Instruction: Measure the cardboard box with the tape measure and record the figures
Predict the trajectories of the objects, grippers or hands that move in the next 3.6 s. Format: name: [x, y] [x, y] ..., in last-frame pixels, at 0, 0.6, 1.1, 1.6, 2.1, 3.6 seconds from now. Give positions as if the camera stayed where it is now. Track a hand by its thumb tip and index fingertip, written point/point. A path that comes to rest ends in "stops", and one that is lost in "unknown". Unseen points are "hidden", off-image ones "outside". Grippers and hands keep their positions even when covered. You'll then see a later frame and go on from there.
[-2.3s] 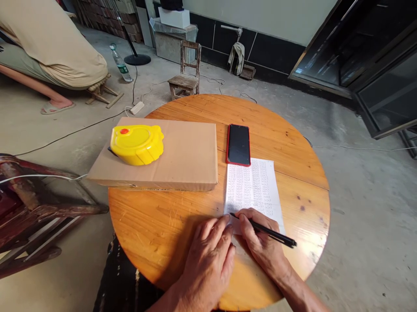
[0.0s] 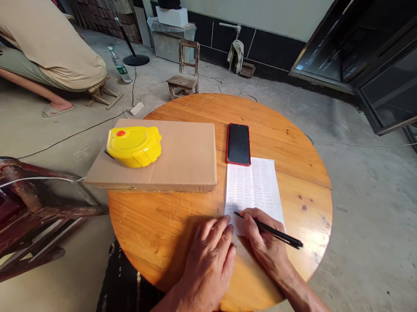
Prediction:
black pen: [268, 230] [279, 234] [284, 222] [279, 219] stops
yellow tape measure: [134, 145] [134, 145] [134, 145] [134, 145] [134, 145] [225, 142]
left hand: [228, 244]/[235, 229] [229, 244]/[234, 228] [229, 245]/[236, 233] [228, 247]/[238, 234] [234, 252]/[243, 236] [76, 171]/[105, 153]
right hand: [247, 215]/[241, 220] [253, 216]/[245, 219] [276, 203]/[263, 192] [302, 242]/[287, 227] [293, 244]/[281, 229] [224, 131]/[220, 131]

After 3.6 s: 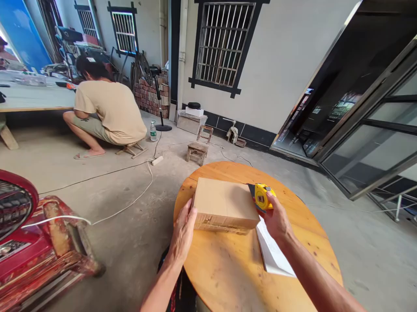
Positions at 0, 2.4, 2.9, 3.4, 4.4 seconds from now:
yellow tape measure: [263, 197] hidden [290, 235] [308, 229] [338, 285]
cardboard box: [225, 205] [240, 230] [236, 234] [235, 231] [239, 232]
left hand: [193, 207]/[193, 198] [203, 258]/[181, 236] [208, 231]/[186, 209] [208, 229]/[194, 213] [208, 237]/[202, 218]

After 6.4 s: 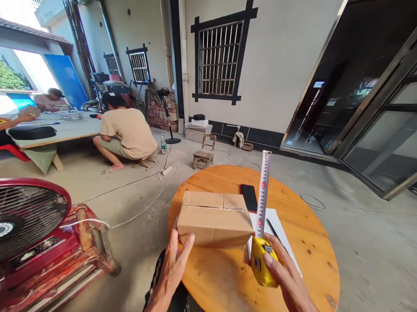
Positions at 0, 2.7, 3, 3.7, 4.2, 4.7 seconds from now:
yellow tape measure: [265, 262] outside [286, 306] [247, 249] [254, 246] [229, 202]
right hand: [267, 254]/[261, 238] outside/[222, 308] [283, 295]/[261, 260] [249, 261]/[239, 235] [249, 241]/[240, 228] [224, 206]/[220, 192]

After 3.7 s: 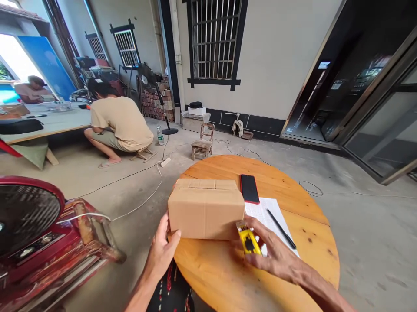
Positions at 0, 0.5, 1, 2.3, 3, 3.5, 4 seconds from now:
black pen: [281, 229] [281, 229] [281, 229] [281, 222] [312, 241] [306, 237] [298, 252]
yellow tape measure: [249, 242] [257, 240] [230, 194] [204, 190] stops
cardboard box: [207, 209] [205, 216] [207, 202] [196, 200] stops
right hand: [251, 255]/[240, 228] [251, 236]/[241, 222] [224, 199]/[219, 184] [288, 238]/[286, 232] [322, 251]/[308, 238] [308, 237]/[299, 231] [277, 235]/[277, 238]

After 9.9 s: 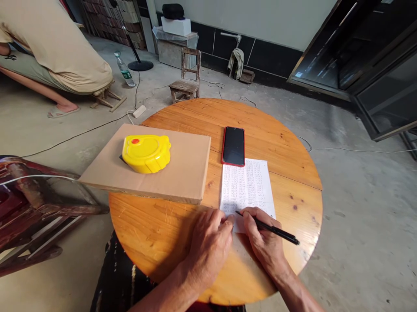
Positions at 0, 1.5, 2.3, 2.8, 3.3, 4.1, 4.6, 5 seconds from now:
black pen: [267, 227] [270, 227] [268, 227] [276, 226] [277, 219] [277, 219] [274, 223] [272, 223]
left hand: [224, 227]/[234, 222] [224, 226]/[235, 221] [224, 226]/[235, 223] [225, 225]/[235, 219] [226, 229]/[234, 224] [232, 226]/[239, 220] [232, 227]/[238, 226] [229, 226]/[236, 230]
right hand: [245, 213]/[240, 219] [249, 213]/[243, 219] [247, 213]/[241, 220] [253, 211]/[247, 216] [258, 205]/[251, 204] [255, 208]/[251, 215] [251, 211]/[246, 217] [250, 212]/[246, 219]

